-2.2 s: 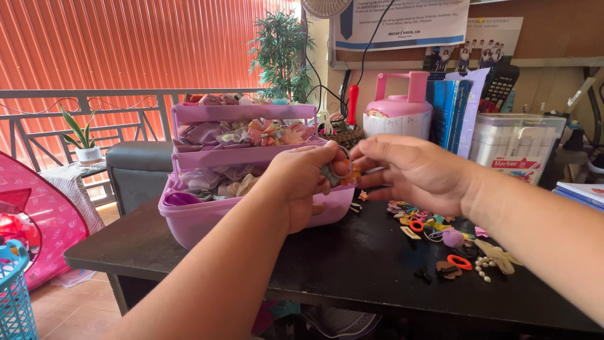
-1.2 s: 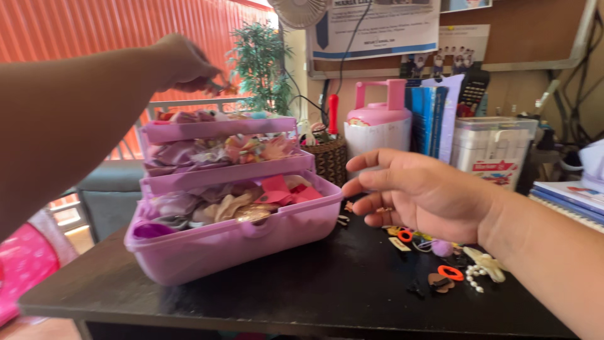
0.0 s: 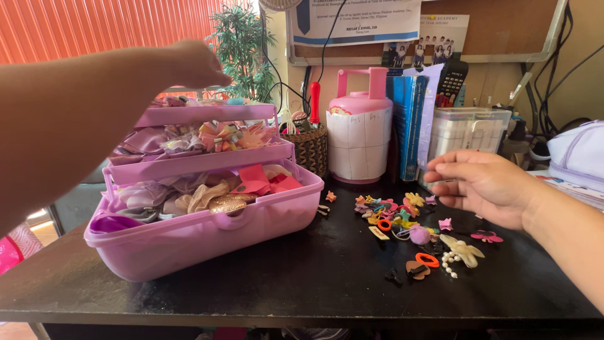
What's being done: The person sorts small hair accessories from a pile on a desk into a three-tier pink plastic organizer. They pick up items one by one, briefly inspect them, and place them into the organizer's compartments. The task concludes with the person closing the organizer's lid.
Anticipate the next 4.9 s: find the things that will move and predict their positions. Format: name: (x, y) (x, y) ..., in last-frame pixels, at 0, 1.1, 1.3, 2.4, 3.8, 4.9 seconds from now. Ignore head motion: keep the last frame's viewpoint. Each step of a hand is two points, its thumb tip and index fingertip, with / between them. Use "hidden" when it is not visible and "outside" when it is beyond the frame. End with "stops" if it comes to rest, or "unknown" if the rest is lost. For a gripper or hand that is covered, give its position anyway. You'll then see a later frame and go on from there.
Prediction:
small peach claw clip: (331, 196) hidden hidden (354, 208) hidden (371, 206)
small yellow-orange star clip: hidden hidden (369, 187) (405, 179) (402, 172) (354, 177)
left hand: (229, 83)/(215, 81) (368, 205)/(365, 199) (362, 190)/(358, 188) (358, 187)/(366, 186) (399, 179)/(387, 181) (340, 171)/(369, 175)
right hand: (443, 167)/(434, 168) (487, 206)/(476, 205) (480, 204)/(469, 203) (421, 174)/(418, 170) (425, 167)/(424, 167) (377, 220)/(370, 205)

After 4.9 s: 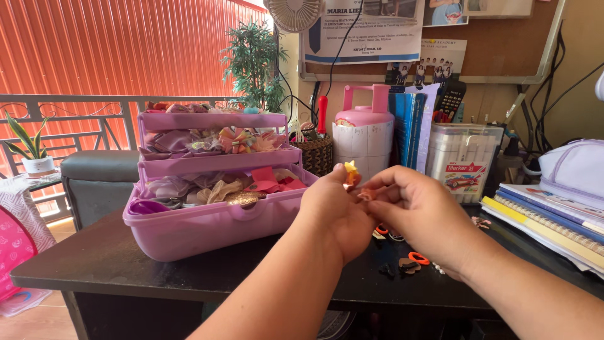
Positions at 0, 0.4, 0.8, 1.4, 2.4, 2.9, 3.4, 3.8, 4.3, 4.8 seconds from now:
small peach claw clip: (364, 195) (373, 179) (392, 159) (387, 146) (381, 158) (358, 159) hidden hidden hidden hidden
small yellow-orange star clip: (351, 171) (361, 155) (364, 151) (367, 156) (372, 160) (352, 167) hidden hidden hidden hidden
left hand: (339, 165)/(364, 170) (348, 146)/(373, 160) (365, 146)/(364, 151) (360, 148)/(365, 158) (361, 153)/(369, 162) (346, 155)/(351, 161) (293, 79)/(288, 84) (203, 102)/(200, 101) (336, 127)/(338, 127) (433, 223)/(426, 209)
right hand: (367, 203)/(363, 191) (377, 189)/(381, 186) (404, 157)/(399, 155) (397, 147)/(397, 138) (390, 160)/(391, 153) (365, 162)/(359, 146) (330, 84)/(329, 75) (358, 128)/(354, 125) (371, 217)/(365, 210) (460, 169)/(458, 169)

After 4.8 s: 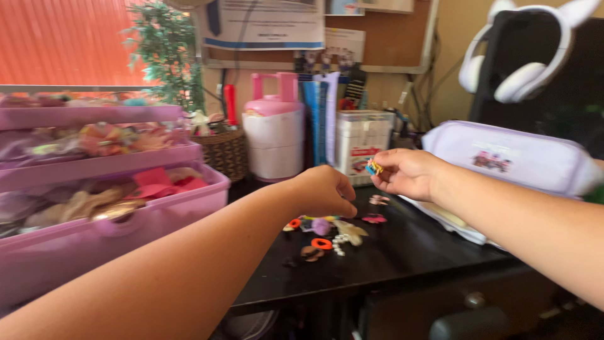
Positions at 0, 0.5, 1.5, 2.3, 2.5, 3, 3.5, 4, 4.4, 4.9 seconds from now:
cream bow clip with pearls: (348, 232) (348, 232) (355, 231) (350, 178) (332, 177) (308, 185) (255, 147) (93, 49) (103, 100) (91, 99)
blue and gold hair clip: (374, 167) (444, 151) (444, 193) (362, 204) (351, 201) (345, 202) (371, 194) (360, 196) (359, 185) (358, 182)
left hand: (352, 217)/(347, 202) (363, 229)/(366, 219) (369, 195)/(365, 197) (324, 160)/(327, 154) (317, 177)/(319, 178) (293, 182)/(293, 185) (246, 148)/(246, 146) (75, 56)/(70, 50) (85, 90)/(71, 89) (306, 141)/(308, 134)
right hand: (378, 158)/(377, 158) (450, 142)/(442, 139) (434, 174)/(427, 178) (346, 175)/(342, 176) (338, 173)/(330, 174) (333, 171)/(330, 176) (374, 188)/(372, 182) (363, 184)/(358, 184) (360, 175)/(353, 178) (378, 156)/(365, 160)

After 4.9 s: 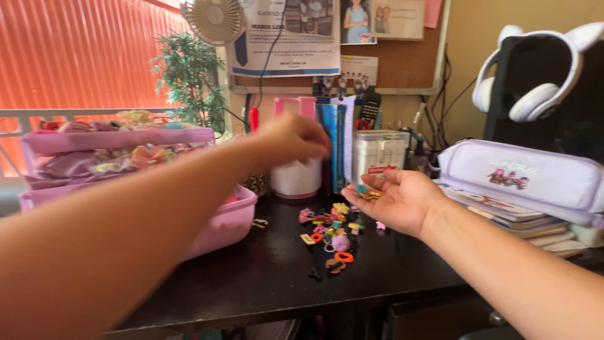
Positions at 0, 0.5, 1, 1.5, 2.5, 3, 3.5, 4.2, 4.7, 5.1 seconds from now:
blue and gold hair clip: (366, 194) (384, 197) (350, 187) (289, 121) hidden hidden hidden hidden hidden hidden
yellow and pink hair accessory: (340, 209) (340, 209) (340, 209) (340, 209) (340, 209) (340, 209) (340, 209) (345, 182) (343, 163) (182, 65)
left hand: (320, 155)/(321, 150) (378, 193)/(374, 182) (349, 174)/(345, 172) (285, 118)/(288, 111) (171, 119)/(169, 115) (268, 157)/(271, 149) (313, 218)/(307, 211) (340, 198)/(336, 193) (341, 172)/(339, 169) (187, 82)/(172, 83)
right hand: (384, 169)/(372, 173) (413, 177)/(383, 184) (385, 192)/(374, 195) (365, 186)/(357, 189) (358, 194)/(353, 194) (387, 211)/(389, 202) (387, 209)/(388, 201) (385, 208)/(385, 203) (380, 208)/(380, 204) (392, 209)/(389, 205)

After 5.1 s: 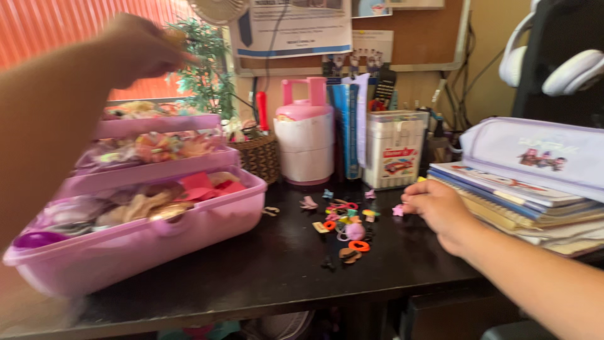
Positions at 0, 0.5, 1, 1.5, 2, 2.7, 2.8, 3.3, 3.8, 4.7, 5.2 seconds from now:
yellow and pink hair accessory: (176, 40) (110, 88) hidden hidden hidden hidden hidden hidden hidden hidden hidden
small pale pink hair clip: (309, 203) (309, 203) (309, 203) (309, 203) (309, 203) (309, 203) (309, 203) (309, 203) (328, 179) (374, 123) (350, 158)
small blue star clip: (327, 194) (327, 194) (327, 194) (327, 194) (327, 194) (327, 194) (327, 194) (327, 194) (307, 203) (384, 138) (369, 155)
beige open-frame hair clip: (271, 211) (271, 211) (271, 211) (271, 211) (271, 211) (271, 211) (271, 211) (271, 211) hidden hidden (333, 168)
left hand: (186, 63)/(171, 65) (114, 100)/(101, 106) (113, 101)/(105, 105) (206, 124)/(197, 125) (184, 208)/(194, 199) (172, 238)/(173, 208) (174, 241)/(188, 216) (169, 218)/(171, 188) (274, 223)/(275, 213) (304, 213)/(305, 211) (327, 162)/(332, 156)
right hand: (412, 198)/(408, 193) (365, 147)/(359, 145) (347, 132)/(338, 131) (381, 185)/(379, 178) (350, 196)/(344, 187) (205, 244)/(191, 228) (207, 249)/(187, 228) (289, 157)/(287, 159) (306, 214)/(295, 204) (384, 119)/(379, 125) (359, 160)/(359, 152)

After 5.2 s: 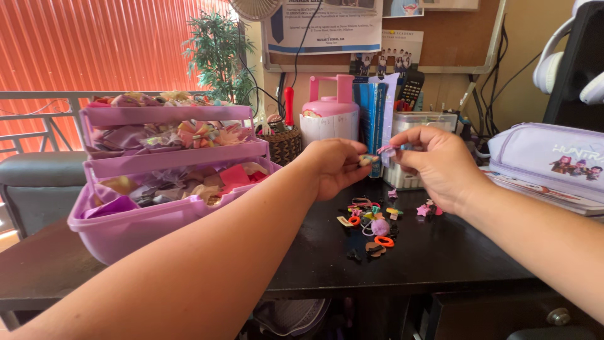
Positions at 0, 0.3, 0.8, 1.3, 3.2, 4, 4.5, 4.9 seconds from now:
small pale pink hair clip: (387, 149) (370, 144) hidden hidden hidden hidden hidden hidden
small blue star clip: (406, 147) (397, 149) (382, 152) (373, 169) (450, 197) (448, 202) hidden hidden
cream rectangular hair clip: (344, 222) (344, 222) (344, 222) (344, 222) (344, 222) (342, 198) (340, 184) (357, 198)
hot pink hair clip: (443, 203) (443, 203) (443, 203) (443, 203) (443, 203) hidden hidden (374, 166)
pink loop hair clip: (361, 202) (361, 202) (361, 202) (361, 202) (353, 171) (337, 185) (329, 191) (344, 192)
left hand: (359, 154)/(364, 149) (364, 140)/(360, 136) (204, 58)/(192, 52) (224, 109)/(226, 106) (340, 174)/(342, 175) (333, 209)/(326, 205) (333, 182)/(331, 181) (336, 182)/(345, 188)
right hand: (394, 152)/(395, 144) (378, 152)/(374, 142) (380, 163)/(375, 145) (383, 171)/(371, 167) (449, 195)/(445, 193) (431, 211)/(431, 206) (435, 213)/(442, 208) (383, 167)/(382, 171)

